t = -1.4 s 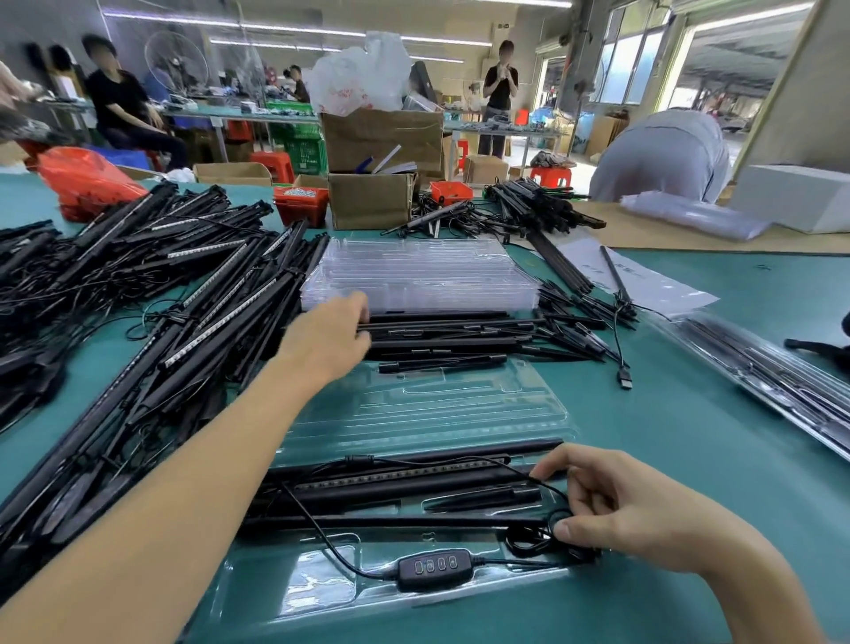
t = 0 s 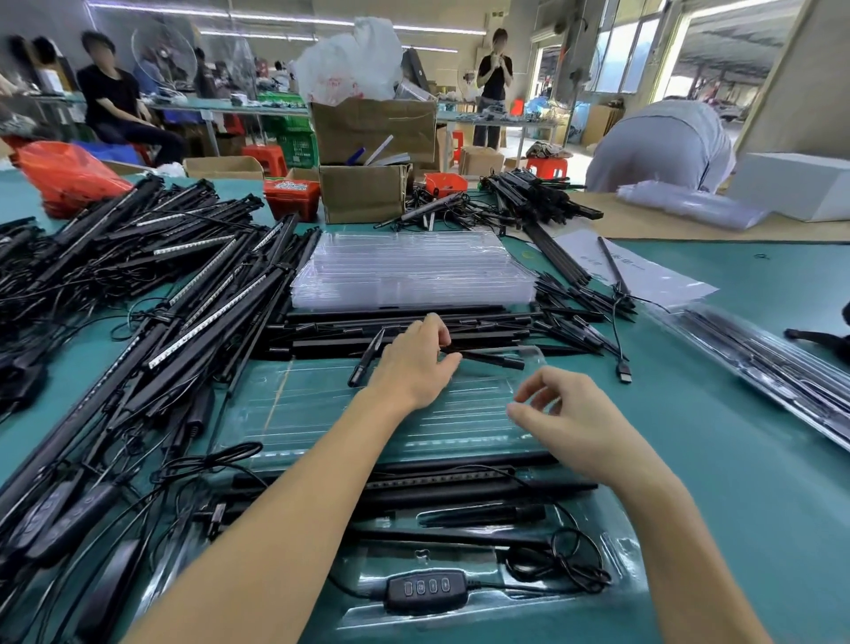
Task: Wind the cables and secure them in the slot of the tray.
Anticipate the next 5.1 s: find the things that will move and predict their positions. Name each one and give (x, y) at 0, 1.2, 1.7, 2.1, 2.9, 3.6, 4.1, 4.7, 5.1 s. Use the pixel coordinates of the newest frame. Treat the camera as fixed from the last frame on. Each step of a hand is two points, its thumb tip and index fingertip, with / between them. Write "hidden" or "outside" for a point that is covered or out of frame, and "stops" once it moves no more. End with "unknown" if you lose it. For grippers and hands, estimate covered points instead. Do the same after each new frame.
clear plastic clamshell tray: (418, 485) (390, 491) (395, 482) (406, 466) (393, 448) (395, 438) (383, 451) (383, 516) (389, 493)
black LED lamp with cable and controller: (412, 497) (412, 497) (412, 497) (412, 497) (412, 497) (399, 467) (394, 459) (397, 461) (393, 469)
short black pointed stake: (485, 359) (560, 360) stops
short black pointed stake: (367, 357) hidden hidden hidden (293, 383) stops
left hand: (459, 352)/(447, 344) (314, 360)/(354, 352) (283, 352)/(286, 348) (308, 325)/(295, 330) (254, 297)/(250, 268) (227, 447)/(203, 462) (224, 494)/(192, 460) (273, 307)/(263, 413) (323, 483)/(303, 415)
right hand: (506, 404)/(514, 405) (483, 365)/(506, 352) (529, 352)/(542, 341) (566, 335)/(571, 328) (637, 290)/(591, 305) (609, 282)/(611, 338) (617, 305)/(608, 340) (615, 359)/(604, 356) (576, 376)/(536, 378)

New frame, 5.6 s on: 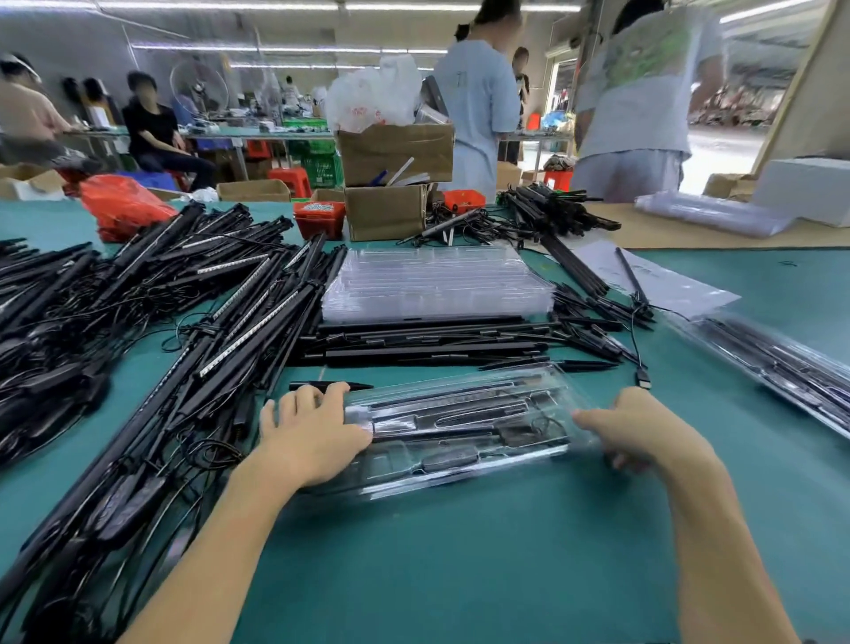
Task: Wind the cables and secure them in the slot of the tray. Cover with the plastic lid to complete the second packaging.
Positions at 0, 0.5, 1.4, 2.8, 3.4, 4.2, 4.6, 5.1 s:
left hand: (365, 419)/(346, 381) (383, 422)/(355, 387) (382, 415)/(357, 383) (409, 429)/(378, 384) (427, 423)/(394, 377) (428, 424)/(395, 377) (428, 424)/(395, 378) (418, 412)/(389, 375)
right hand: (573, 416)/(607, 429) (581, 418)/(591, 436) (585, 428)/(606, 454) (475, 433)/(484, 420) (444, 450)/(472, 417) (446, 447)/(472, 405) (446, 450)/(471, 407) (453, 478)/(469, 421)

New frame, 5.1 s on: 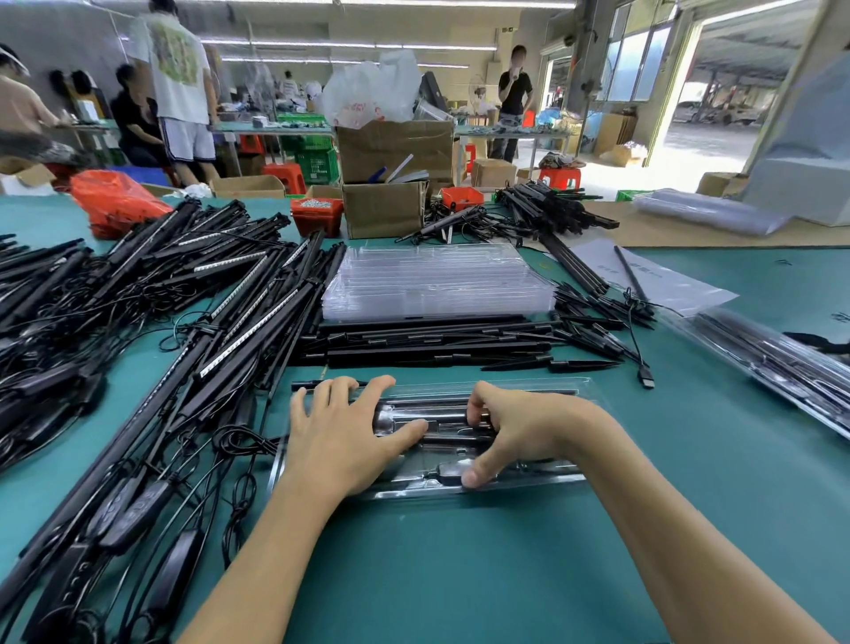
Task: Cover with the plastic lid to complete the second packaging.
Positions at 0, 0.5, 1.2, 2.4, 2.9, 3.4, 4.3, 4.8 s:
clear plastic clamshell tray: (452, 438) (447, 439) (468, 440) (491, 372) (540, 350) (660, 331) (784, 359) (763, 352)
black LED lamp with cable and controller: (445, 421) (448, 424) (461, 423) (479, 356) (516, 342) (634, 325) (768, 349) (786, 360)
left hand: (420, 415)/(390, 376) (391, 394)/(356, 380) (383, 391)/(339, 389) (314, 324)/(333, 307) (378, 294)/(392, 293) (366, 480)/(353, 497) (436, 423)/(440, 389) (442, 418)/(450, 411)
right hand: (457, 482)/(472, 423) (492, 379)/(506, 386) (592, 389)/(591, 419) (679, 334)/(602, 353) (600, 345)/(578, 354) (645, 356)/(654, 367) (778, 359)/(776, 356) (709, 366)/(690, 372)

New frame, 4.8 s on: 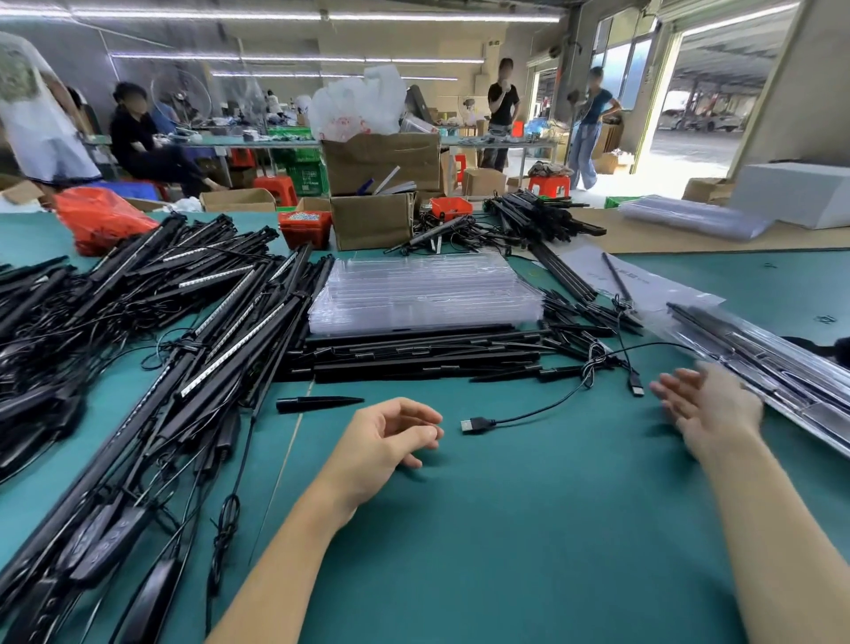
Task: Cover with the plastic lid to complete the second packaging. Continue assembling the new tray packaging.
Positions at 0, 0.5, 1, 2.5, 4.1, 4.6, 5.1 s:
black LED lamp with cable and controller: (768, 364) (746, 359) (739, 354) stops
clear plastic clamshell tray: hidden hidden hidden (441, 280) (556, 436) (498, 473) (492, 493)
left hand: (429, 431)/(436, 424) (424, 420)/(434, 417) (429, 422)/(437, 421) (343, 292)/(366, 285) (476, 403)/(455, 405) (400, 356)/(380, 336) (353, 371)/(323, 401)
right hand: (694, 371)/(675, 378) (545, 360)/(561, 362) (657, 346)/(640, 345) (540, 360)/(545, 391) unknown

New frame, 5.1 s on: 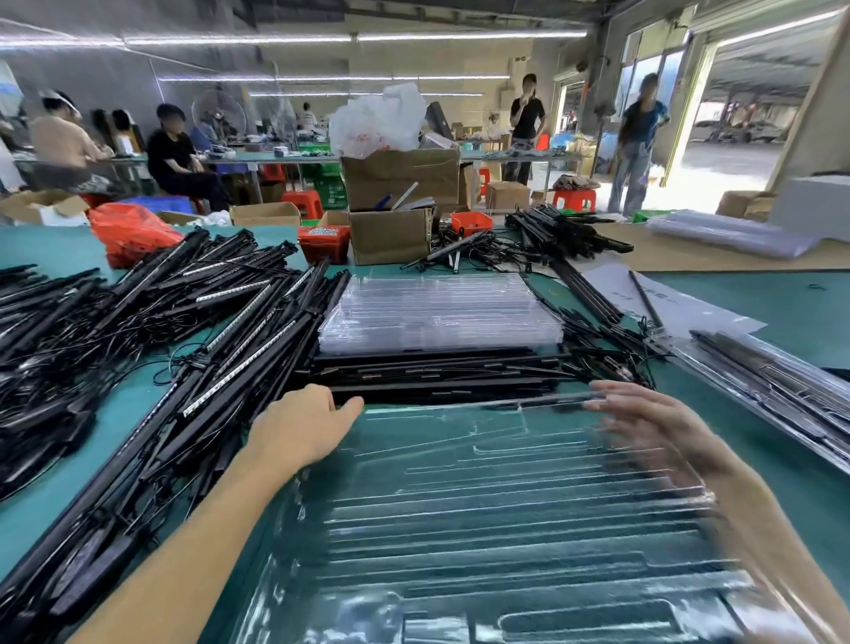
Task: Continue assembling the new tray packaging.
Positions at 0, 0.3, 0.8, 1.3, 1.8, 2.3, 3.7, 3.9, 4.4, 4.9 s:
clear plastic clamshell tray: (498, 538) (471, 541) (468, 540) (466, 552) (451, 557) (451, 568) (428, 580) stops
long black tube: hidden hidden hidden hidden (444, 368) (458, 342) (452, 536) (450, 540) (446, 540) (431, 547)
left hand: (359, 392)/(328, 422) (366, 413)/(320, 421) (369, 406)/(337, 385) (374, 408)/(372, 373) (371, 394)/(368, 372) (372, 371)/(360, 383) (367, 529)/(365, 514) (370, 537)/(367, 517) (374, 517)/(369, 517) (401, 419)/(388, 398)
right hand: (607, 402)/(586, 385) (576, 433)/(587, 411) (571, 436)/(583, 421) (567, 432)/(584, 418) (565, 413)/(587, 407) (566, 406)/(582, 410) (561, 412)/(574, 407) (564, 411)/(574, 407) (563, 412)/(573, 407) (578, 396)/(578, 389)

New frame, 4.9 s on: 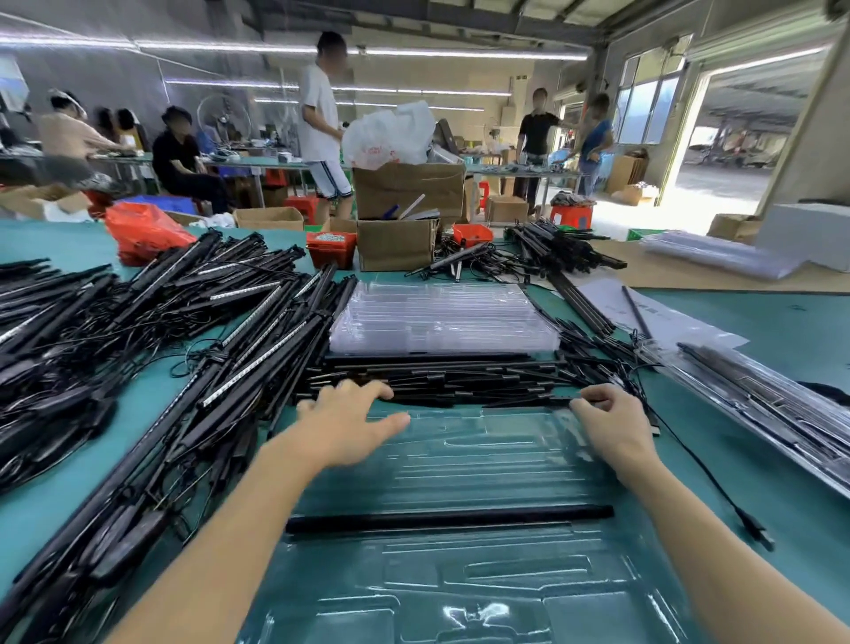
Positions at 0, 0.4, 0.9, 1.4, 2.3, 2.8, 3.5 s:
short black pointed stake: hidden (569, 401) (496, 476) (517, 551) (520, 559) (532, 559) (532, 559)
left hand: (409, 415)/(396, 395) (404, 439)/(384, 403) (404, 442)/(382, 408) (404, 440)/(382, 406) (403, 434)/(381, 400) (399, 427)/(380, 403) (263, 369)/(245, 364)
right hand: (573, 400)/(573, 394) (574, 406)/(567, 391) (487, 450)/(482, 432) (524, 562)/(525, 531) (497, 564)/(510, 544) (497, 437)/(498, 431) (496, 437)/(497, 429)

